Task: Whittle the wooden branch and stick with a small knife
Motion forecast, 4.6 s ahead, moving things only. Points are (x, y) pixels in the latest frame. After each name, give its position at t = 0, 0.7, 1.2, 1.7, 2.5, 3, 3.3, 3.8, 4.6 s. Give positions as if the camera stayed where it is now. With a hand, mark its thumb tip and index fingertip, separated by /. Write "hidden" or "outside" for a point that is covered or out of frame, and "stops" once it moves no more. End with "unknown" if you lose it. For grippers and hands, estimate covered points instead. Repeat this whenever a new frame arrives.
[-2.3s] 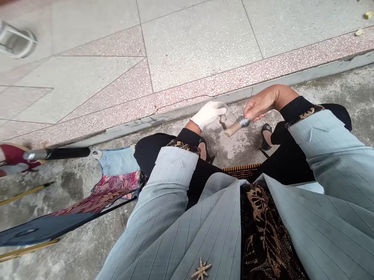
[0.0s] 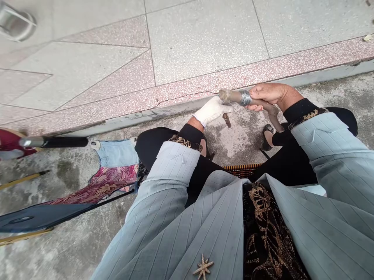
bent wooden branch wrapped with grey cord: (258, 102) (251, 100) (242, 97) (223, 103) (220, 119) (222, 117) (221, 114) (229, 127) (236, 132)
straight reddish-brown stick: (226, 119) (227, 118) (223, 106) (233, 105) (245, 102) (234, 103) (236, 105) (240, 103) (245, 110)
left hand: (234, 112)/(229, 111) (226, 80)/(229, 101) (208, 60)/(216, 74) (201, 55)/(218, 70) (211, 81)/(221, 95) (201, 83)/(215, 86) (200, 85)/(214, 92) (217, 94)/(228, 106) (228, 105)/(229, 110)
right hand: (237, 98)/(248, 109) (231, 79)/(237, 99) (224, 84)/(228, 95) unknown

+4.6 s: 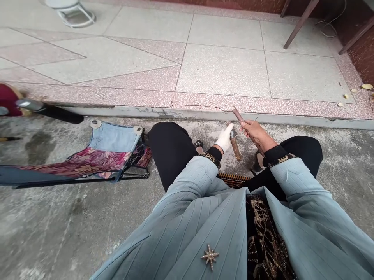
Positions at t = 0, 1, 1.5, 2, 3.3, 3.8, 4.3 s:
bent wooden branch wrapped with grey cord: (235, 146) (237, 150) (232, 145) (226, 139) stops
straight reddish-brown stick: (247, 129) (242, 132) (249, 123) (260, 116) (258, 114) (253, 129) (253, 115)
left hand: (234, 122)/(233, 127) (227, 127)/(225, 129) (238, 123)/(239, 124) (236, 119)/(238, 121) (241, 124)/(239, 128) (237, 122)/(238, 126) (236, 117)/(237, 119)
right hand: (240, 123)/(239, 125) (234, 130)/(237, 129) (239, 121)/(242, 121) (250, 99)/(251, 105) (249, 115)/(253, 117) (241, 134)/(244, 133) (243, 118)/(244, 118)

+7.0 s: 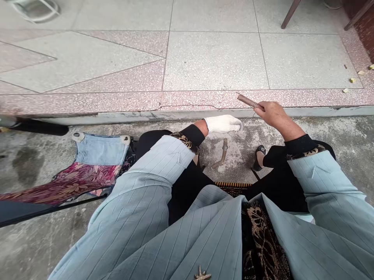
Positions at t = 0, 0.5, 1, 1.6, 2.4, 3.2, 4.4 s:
straight reddish-brown stick: (264, 110) (257, 130) (260, 108) (258, 128) (259, 109) (263, 112) (252, 129)
left hand: (240, 127)/(238, 132) (236, 123)/(237, 125) (245, 125)/(243, 130) (235, 123)/(234, 126) (244, 128)/(242, 133) (240, 119)/(240, 123) (233, 142)/(230, 147)
right hand: (256, 109)/(258, 113) (244, 136)/(247, 137) (252, 108)/(253, 111) (246, 132)/(247, 133) (253, 110)/(254, 111) (253, 113)/(257, 118) (244, 125)/(248, 131)

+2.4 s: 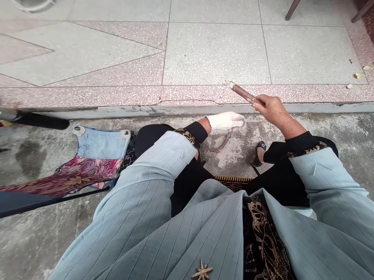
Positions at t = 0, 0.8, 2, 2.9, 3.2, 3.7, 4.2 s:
straight reddish-brown stick: (261, 104) (264, 106) (253, 124) (259, 122) (259, 128) (261, 123) (255, 139)
left hand: (244, 123)/(243, 128) (241, 114)/(241, 118) (234, 138)/(231, 142) (239, 133)/(238, 137) (236, 135)/(235, 137) (236, 130)/(235, 134) (235, 138)/(234, 141)
right hand: (254, 105)/(255, 106) (255, 108)/(258, 113) (245, 120)/(249, 126) (251, 123)/(255, 127) (250, 130)/(253, 133) (253, 121)/(253, 123) (246, 145)/(249, 147)

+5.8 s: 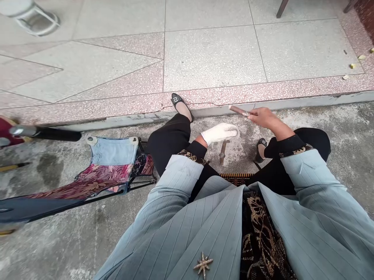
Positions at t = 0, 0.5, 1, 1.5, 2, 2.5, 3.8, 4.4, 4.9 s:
straight reddish-brown stick: (256, 118) (255, 131) (255, 127) (258, 113) (257, 120) (254, 126) (258, 125) (253, 138) (260, 130)
right hand: (247, 119)/(247, 120) (249, 138)/(246, 139) (248, 130)/(249, 132) (249, 109)/(252, 113) (248, 120)/(249, 122) (245, 132)/(247, 134) (247, 125)/(250, 128) (246, 144)/(251, 144) (249, 133)/(252, 136)

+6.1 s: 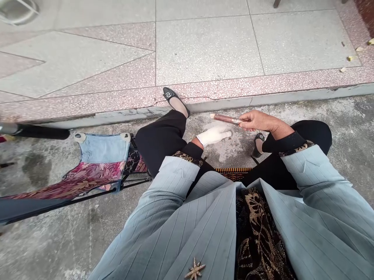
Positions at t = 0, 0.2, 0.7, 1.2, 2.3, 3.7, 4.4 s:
straight reddish-brown stick: (245, 124) (247, 122) (245, 138) (246, 120) (252, 135) (245, 120) (244, 120)
left hand: (233, 133)/(231, 137) (231, 136)/(229, 141) (233, 137)/(233, 138) (235, 137)/(233, 142) (234, 140)/(232, 142) (235, 133)/(233, 132) (232, 125)/(229, 132)
right hand: (239, 127)/(244, 129) (242, 124)/(244, 126) (242, 145)/(244, 146) (241, 121)/(243, 124) (244, 139)/(246, 140) (238, 125)/(243, 127) (237, 128)/(240, 128)

